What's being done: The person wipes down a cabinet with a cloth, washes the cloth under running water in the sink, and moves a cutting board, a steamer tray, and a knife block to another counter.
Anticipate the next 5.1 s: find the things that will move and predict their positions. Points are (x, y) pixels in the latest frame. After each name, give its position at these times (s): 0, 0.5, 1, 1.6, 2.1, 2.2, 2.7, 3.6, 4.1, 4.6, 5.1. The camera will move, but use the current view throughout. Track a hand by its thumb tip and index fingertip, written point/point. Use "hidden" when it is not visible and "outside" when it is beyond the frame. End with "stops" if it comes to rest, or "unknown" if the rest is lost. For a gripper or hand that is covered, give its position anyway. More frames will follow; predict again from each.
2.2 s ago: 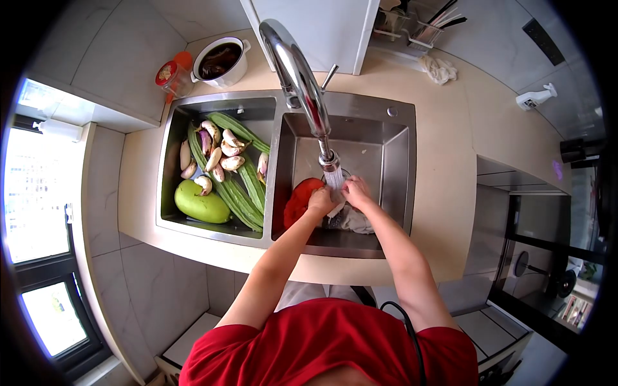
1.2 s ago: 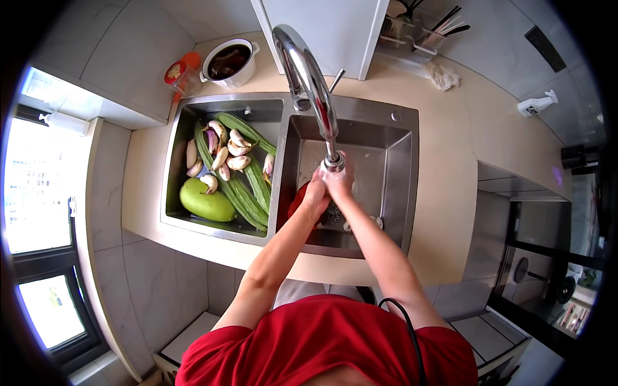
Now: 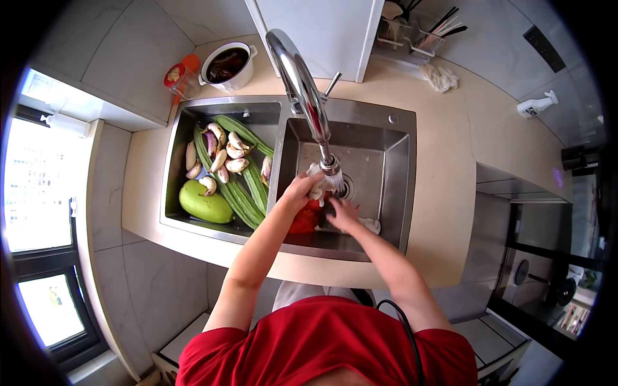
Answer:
white cloth: (318, 185) (326, 188) (330, 186) (340, 189) (335, 185) (334, 184) (335, 178) (332, 197) (333, 185) (331, 196) (329, 179)
left hand: (319, 175)/(323, 174) (324, 172)/(331, 175) (328, 167)/(330, 167) (329, 189)/(329, 166) (321, 188)/(318, 174) (317, 184)/(314, 171) (312, 165)/(313, 160) (322, 164)/(332, 166) (313, 172)/(314, 174) (322, 173)/(327, 166) (325, 190)/(332, 177)
right hand: (329, 215)/(331, 199) (334, 172)/(335, 169) (334, 173)/(344, 168) (347, 167)/(344, 173) (344, 178)/(348, 170) (345, 182)/(350, 174) (348, 167)/(345, 164) (336, 171)/(331, 168) (350, 186)/(346, 188) (330, 178)/(328, 167) (342, 159)/(334, 159)

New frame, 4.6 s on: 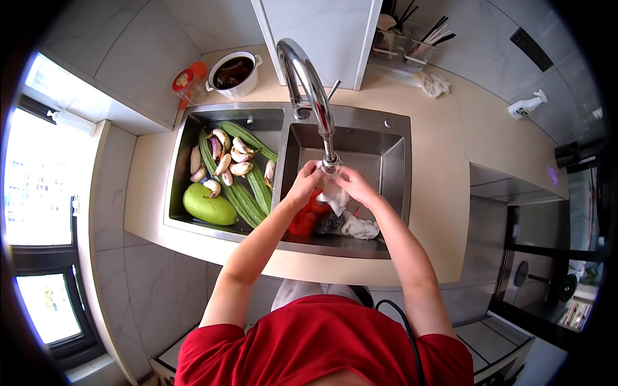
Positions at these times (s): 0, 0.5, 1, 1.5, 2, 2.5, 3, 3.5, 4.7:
white cloth: (333, 193) (331, 178) (330, 179) (331, 177) (337, 176) (332, 206) (339, 188) stops
chrome gooseneck faucet: (304, 82) (304, 82) (304, 82) (304, 82) (304, 82) (304, 82) (304, 82) (302, 86) (316, 69)
left hand: (324, 172)/(329, 167) (327, 190)/(333, 178) (320, 171)/(333, 171) (329, 172)/(339, 173) (330, 175)/(335, 170) (331, 205)/(327, 184) (321, 178)/(321, 177) (334, 97)/(329, 85) (327, 132)/(321, 106)
right hand: (331, 178)/(329, 168) (343, 159)/(336, 159) (328, 194)/(329, 190) (333, 176)/(338, 164) (340, 179)/(342, 164) (336, 197)/(335, 189) (351, 182)/(349, 177) (347, 86)/(344, 86) (332, 148)/(339, 116)

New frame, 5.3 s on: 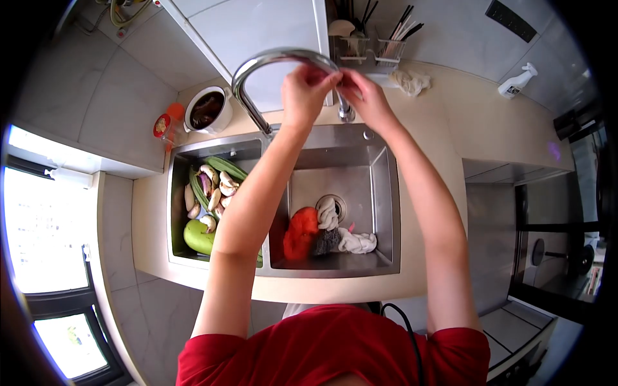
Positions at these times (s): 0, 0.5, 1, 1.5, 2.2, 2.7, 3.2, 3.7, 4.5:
white cloth: (327, 215) (327, 215) (330, 213) (321, 205) (328, 208) (342, 200) (333, 207) (339, 190) hidden
left hand: (337, 76)/(326, 75) (321, 175)/(316, 170) (326, 212)/(323, 206) (321, 198)/(320, 193) (314, 184)/(337, 179) (352, 177)/(348, 176) (338, 189)/(358, 166) (354, 158)/(359, 153) (338, 171)/(335, 178)
right hand: (338, 88)/(337, 72) (340, 179)/(344, 176) (329, 216)/(335, 214) (335, 206)/(334, 200) (336, 204)/(315, 206) (329, 207)/(335, 212) (347, 201)/(325, 212) (326, 194)/(331, 193) (322, 204)/(329, 199)

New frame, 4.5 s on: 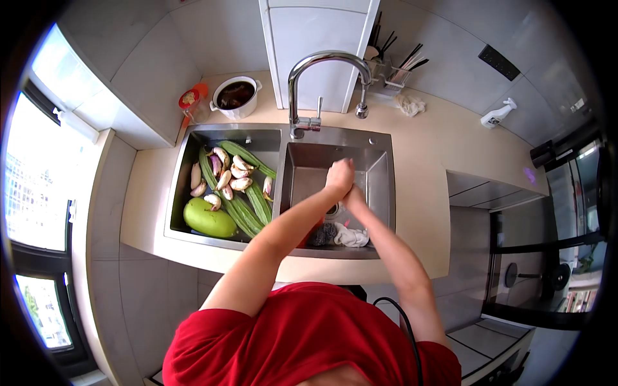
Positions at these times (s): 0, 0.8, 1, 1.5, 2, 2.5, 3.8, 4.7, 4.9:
white cloth: hidden (356, 180) (363, 178) (373, 195) (362, 199) (378, 178) (364, 195) (380, 211) (384, 197)
left hand: (353, 160)/(348, 167) (347, 171)/(348, 157) (343, 180)/(350, 160) (354, 189)/(351, 178) (358, 179)/(363, 169) (354, 177)/(350, 161) (337, 193)/(331, 173) (353, 211)/(349, 196) (346, 176)/(350, 176)
right hand: (334, 188)/(339, 186) (378, 169)/(370, 169) (385, 163)/(378, 163) (378, 182)/(375, 182) (373, 183)/(377, 168) (400, 162)/(398, 155) (389, 198)/(386, 183) (402, 203)/(397, 189) (437, 175)/(412, 167)

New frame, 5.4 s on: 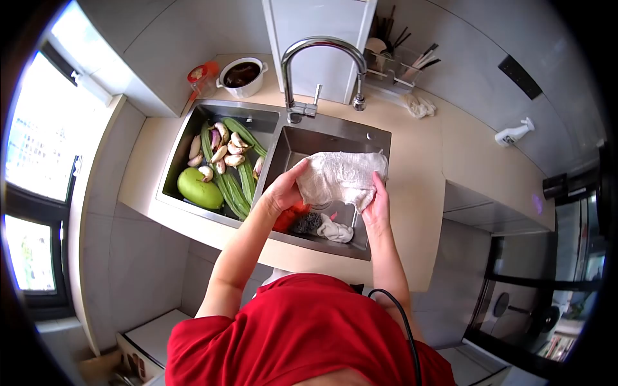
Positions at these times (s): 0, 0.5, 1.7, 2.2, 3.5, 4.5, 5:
white cloth: (341, 178) (317, 181) (130, 247) (112, 303) (140, 315) (155, 311) (147, 314)
left hand: (305, 159)/(323, 162) (266, 176)/(289, 167) (112, 292)/(109, 277) (109, 337)/(103, 326) (128, 341)/(127, 336) (135, 332)/(139, 336) (128, 334)/(134, 343)
right hand: (376, 172)/(366, 166) (347, 176)/(332, 168) (114, 236)/(109, 245) (88, 288)/(89, 297) (111, 310)/(117, 318) (135, 306)/(137, 304) (121, 310)/(121, 307)

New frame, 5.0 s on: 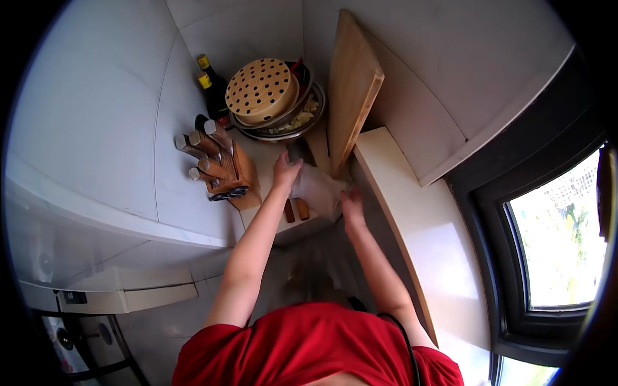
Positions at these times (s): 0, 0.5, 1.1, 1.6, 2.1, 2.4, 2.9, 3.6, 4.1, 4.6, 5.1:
wooden cutting board: (351, 92) (353, 86) (351, 89) (350, 86) (350, 80) (379, 84) outside outside outside outside outside
left hand: (304, 159)/(289, 149) (381, 38)/(345, 38) (318, 14)/(317, 26) (338, 12)/(343, 18) (343, 8)/(349, 9) outside unknown
right hand: (340, 191)/(346, 183) (348, 107)/(381, 94) (375, 104)/(402, 92) (362, 86)/(385, 74) (366, 94)/(388, 79) (469, 187)/(491, 164) unknown

